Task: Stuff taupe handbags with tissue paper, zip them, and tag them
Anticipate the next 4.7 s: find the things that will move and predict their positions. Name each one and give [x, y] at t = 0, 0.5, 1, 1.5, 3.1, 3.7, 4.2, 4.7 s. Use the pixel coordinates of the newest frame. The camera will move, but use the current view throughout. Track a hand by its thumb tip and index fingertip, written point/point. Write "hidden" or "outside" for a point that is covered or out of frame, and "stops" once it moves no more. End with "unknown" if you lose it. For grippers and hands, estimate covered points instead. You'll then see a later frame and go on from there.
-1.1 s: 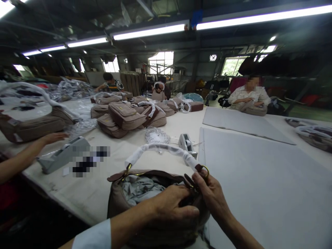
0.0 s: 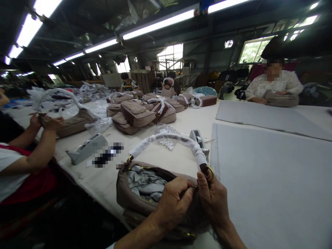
taupe handbag with white-wrapped handle: [158, 202] [159, 205] [161, 206] [166, 205] [170, 214] [171, 210] [170, 214] [175, 212]
left hand: [193, 189]/[198, 194] [193, 186]/[186, 197] [192, 198]/[196, 201] [193, 192]/[186, 202] [200, 208]/[198, 203] [205, 205]/[199, 204] [205, 207]/[196, 210] [208, 212]/[207, 214]
right hand: [200, 173]/[198, 177] [195, 185]/[197, 186] [196, 184]/[198, 186] [198, 194]/[200, 190] [207, 213]/[200, 194] [211, 213]/[207, 200] [209, 216]/[207, 207] [214, 216]/[213, 206]

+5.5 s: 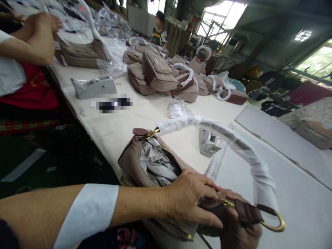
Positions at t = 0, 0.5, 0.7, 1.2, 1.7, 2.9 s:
taupe handbag with white-wrapped handle: [171, 188] [172, 186] [168, 186] [167, 185] [166, 187] [168, 195]
left hand: [225, 232]/[215, 209] [217, 216]/[206, 210] [220, 216]/[210, 216] [214, 209]/[217, 207] [220, 216]/[211, 217] [201, 213]/[196, 214]
right hand: [226, 204]/[228, 199] [244, 220]/[247, 200] [222, 202]/[220, 207] [236, 207]/[223, 204] [236, 211]/[224, 210] [230, 216]/[229, 224]

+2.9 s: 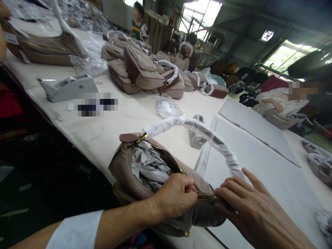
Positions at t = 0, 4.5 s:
taupe handbag with white-wrapped handle: [163, 188] [160, 157]
left hand: [195, 198]/[190, 200] [149, 145]/[150, 128]
right hand: [218, 195]/[218, 202] [168, 150]/[171, 133]

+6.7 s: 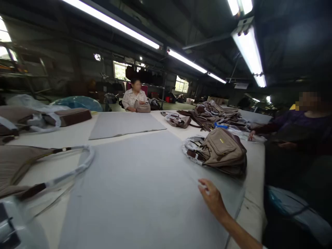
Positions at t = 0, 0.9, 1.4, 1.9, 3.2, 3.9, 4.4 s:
taupe handbag with white-wrapped handle: [223, 147] outside hidden hidden hidden hidden hidden
coiled dark shoulder strap: hidden [185, 186] outside outside hidden hidden hidden
grey tissue paper sheet: [145, 190] [145, 190] [145, 190] [145, 190] [168, 189] [169, 191] [164, 189]
right hand: [201, 185]/[198, 182] outside outside outside outside outside outside

